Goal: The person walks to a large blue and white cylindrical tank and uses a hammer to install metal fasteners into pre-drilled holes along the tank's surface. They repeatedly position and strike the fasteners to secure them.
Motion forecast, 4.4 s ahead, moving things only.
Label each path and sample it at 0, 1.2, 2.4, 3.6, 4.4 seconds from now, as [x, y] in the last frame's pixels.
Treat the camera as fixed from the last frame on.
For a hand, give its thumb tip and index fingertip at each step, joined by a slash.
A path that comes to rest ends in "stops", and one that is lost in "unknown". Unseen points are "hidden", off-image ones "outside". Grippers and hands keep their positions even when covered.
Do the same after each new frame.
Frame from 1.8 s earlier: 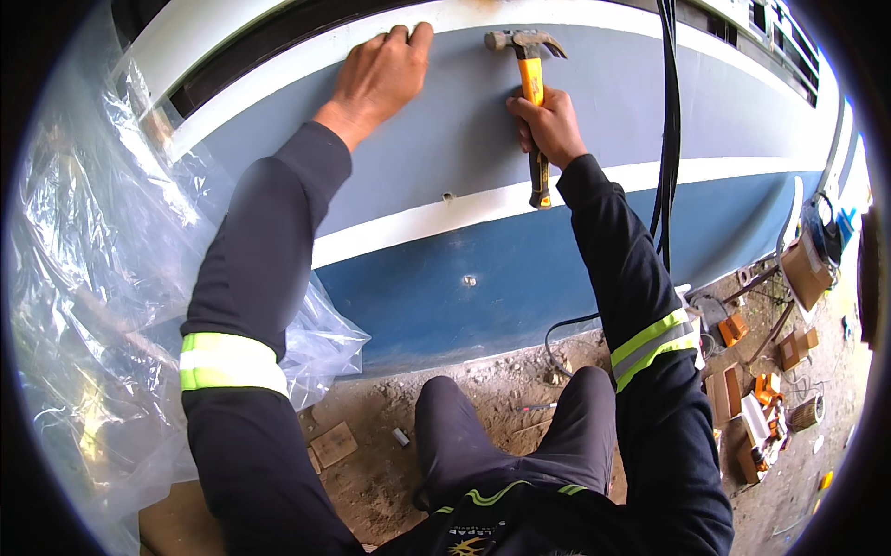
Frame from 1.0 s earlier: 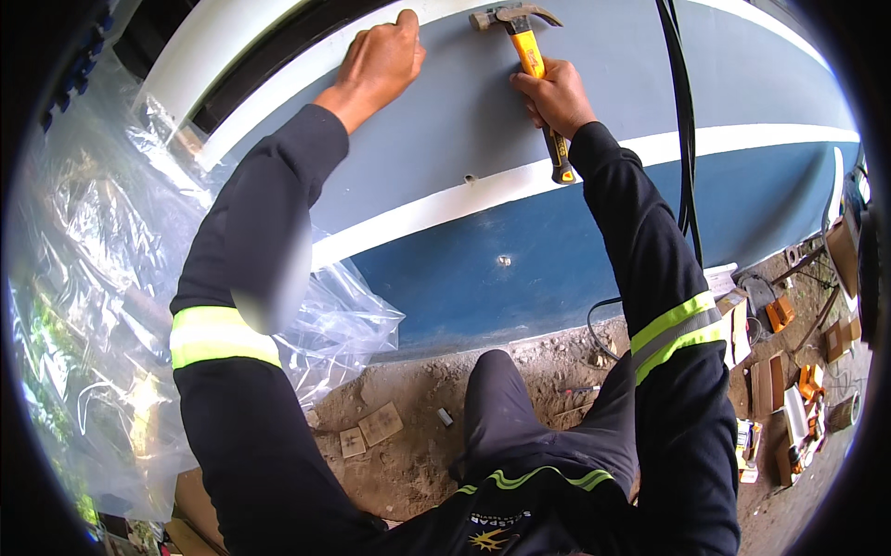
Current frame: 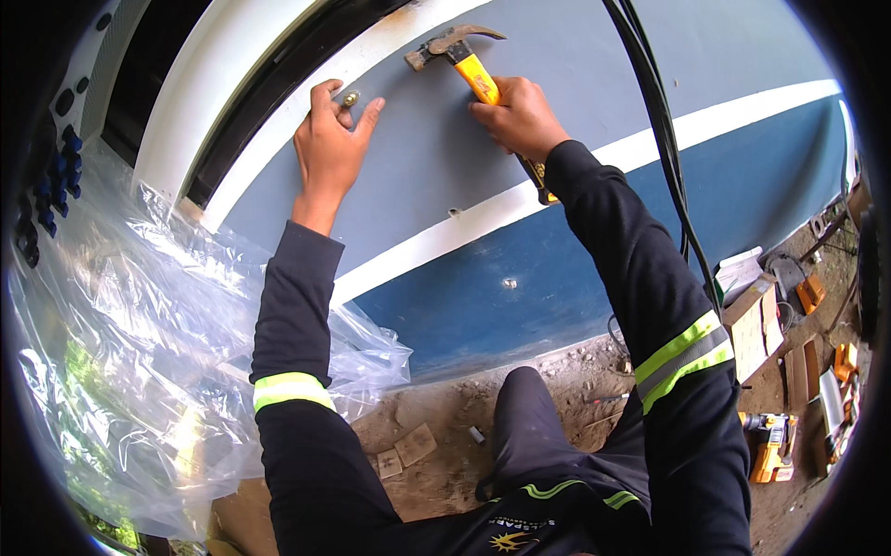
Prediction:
yellow and black claw hammer: [487, 92] [492, 97] [470, 93] [468, 91] [486, 93]
left hand: [370, 102]/[346, 96] [349, 99]/[350, 99] [341, 96]/[328, 113] [349, 86]/[331, 102] [331, 110]/[313, 104]
right hand: [471, 105]/[477, 101] [475, 111]/[482, 107] [461, 103]/[465, 85] [458, 102]/[464, 90] [469, 106]/[478, 103]

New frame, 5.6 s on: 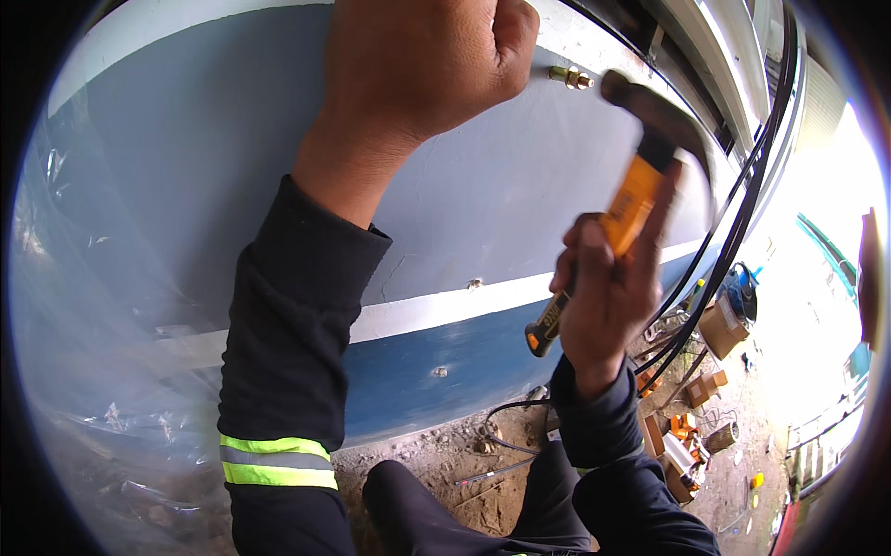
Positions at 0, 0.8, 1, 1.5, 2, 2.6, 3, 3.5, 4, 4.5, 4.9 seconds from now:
yellow and black claw hammer: [626, 215] [602, 206] [663, 253] [630, 214] [602, 205] [603, 203] [723, 349] [715, 350] [703, 332] [650, 266] [683, 306]
right hand: [605, 231]/[676, 173] [580, 219]/[653, 164] [629, 257]/[725, 231] [601, 230]/[679, 181] [576, 216]/[654, 167] [593, 224]/[663, 173] [705, 342]/[681, 297] [691, 329]/[683, 269] [682, 308]/[659, 264] [617, 248]/[636, 203] [615, 260]/[634, 222]

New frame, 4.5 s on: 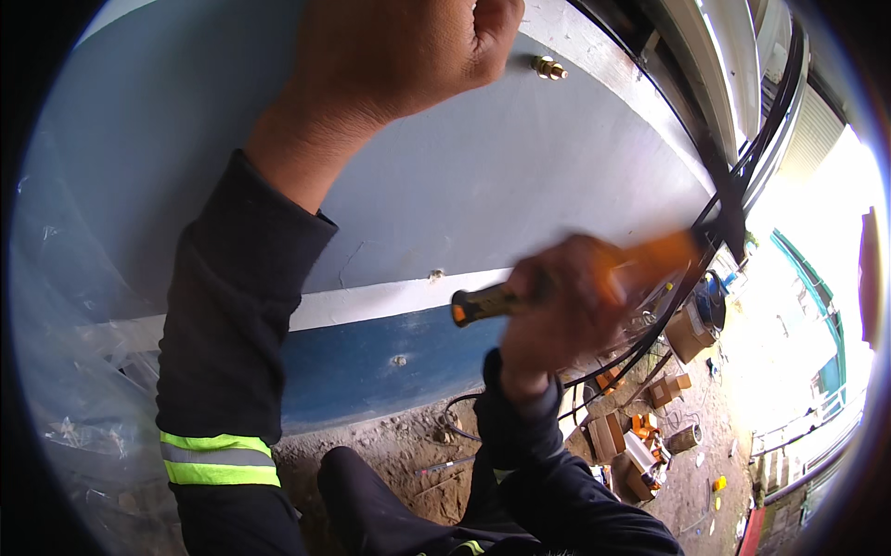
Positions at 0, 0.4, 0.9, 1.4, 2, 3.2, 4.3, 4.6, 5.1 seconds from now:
yellow and black claw hammer: [626, 271] [659, 317] [557, 194] [560, 189] [641, 265] [635, 256] [585, 226] [552, 385] [447, 478]
left hand: outside outside outside outside outside outside outside outside [480, 50]/[490, 32]
right hand: [593, 250]/[617, 204] [590, 262]/[614, 223] [571, 217]/[615, 178] [536, 208]/[607, 166] [601, 249]/[698, 241] [566, 229]/[649, 195] [548, 226]/[636, 191] [508, 387]/[572, 346] [434, 494]/[429, 459]

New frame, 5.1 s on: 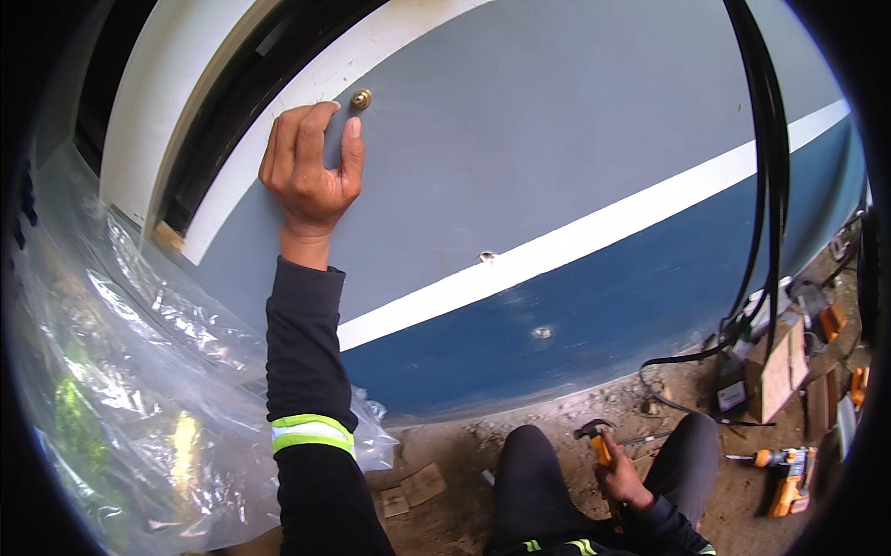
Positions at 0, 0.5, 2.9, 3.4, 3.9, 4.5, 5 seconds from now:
yellow and black claw hammer: [603, 455] [599, 465] [706, 535] [707, 535] [707, 535] hidden hidden
brass anchor bolt with nut: hidden hidden hidden hidden hidden [634, 413] [617, 432]
right hand: [598, 471]/[605, 433] [594, 487]/[597, 448] [690, 544]/[705, 537] [659, 534]/[666, 519] [692, 514]/[695, 512] [644, 426]/[640, 418] [616, 433]/[613, 430]

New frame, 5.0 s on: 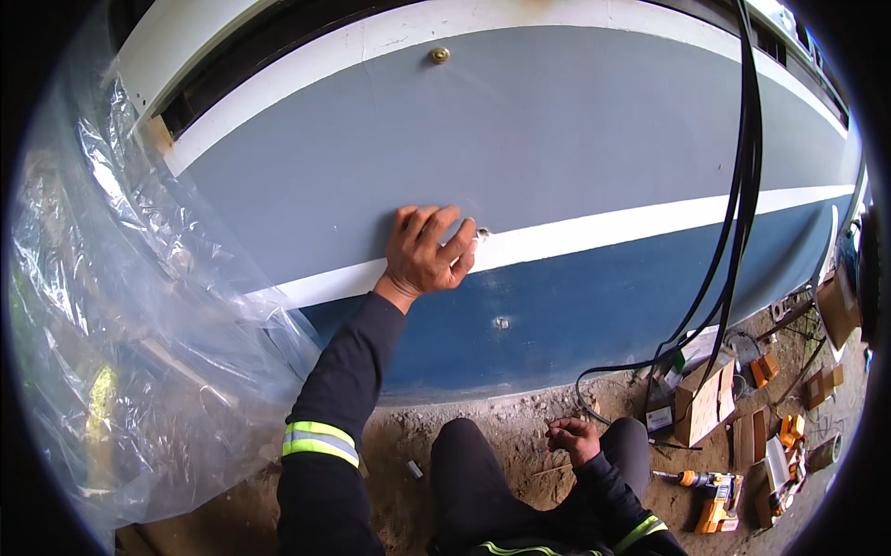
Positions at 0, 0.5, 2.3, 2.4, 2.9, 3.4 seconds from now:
brass anchor bolt with nut: [555, 430] [547, 446] hidden hidden hidden hidden
left hand: [469, 240]/[470, 225] [482, 258]/[479, 236] [432, 69]/[398, 12] [427, 68]/[388, 9] [438, 76]/[447, 49] [441, 85]/[457, 62]
right hand: [556, 430]/[552, 428] [548, 441]/[545, 442] [562, 456]/[558, 457] [563, 455]/[558, 457] [570, 458]/[564, 458] [557, 448]/[550, 451]

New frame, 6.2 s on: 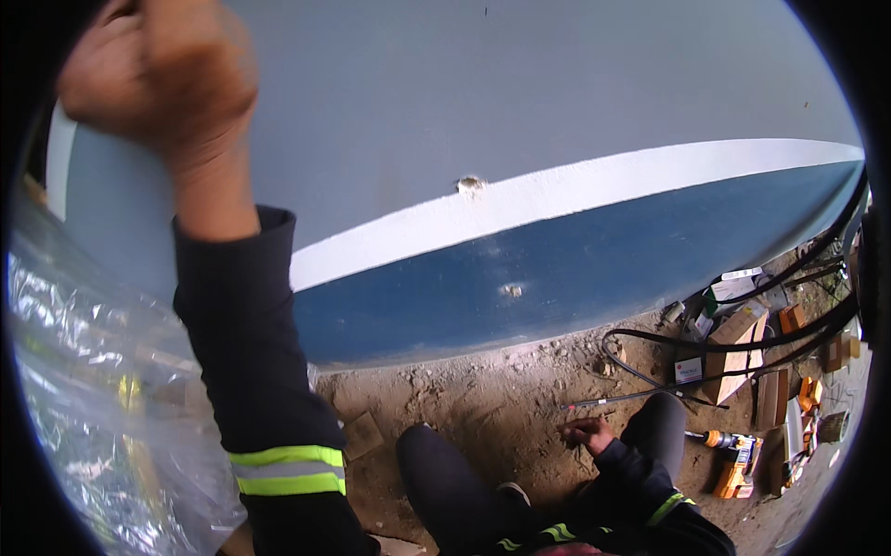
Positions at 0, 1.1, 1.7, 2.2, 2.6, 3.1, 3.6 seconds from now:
brass anchor bolt with nut: [568, 431] [569, 423] [574, 342] [508, 255] [484, 205] [477, 200] [471, 202]
left hand: outside [482, 224]/[457, 187] [399, 242]/[375, 246] [347, 156]/[330, 164] [347, 168]/[330, 171] [348, 177]/[330, 178] [343, 182]/[328, 179]
right hand: [568, 430]/[561, 429] [569, 428]/[563, 423] [581, 386]/[573, 340] [528, 295]/[511, 239] [501, 236]/[483, 185] [475, 230]/[506, 193] [465, 233]/[501, 215]

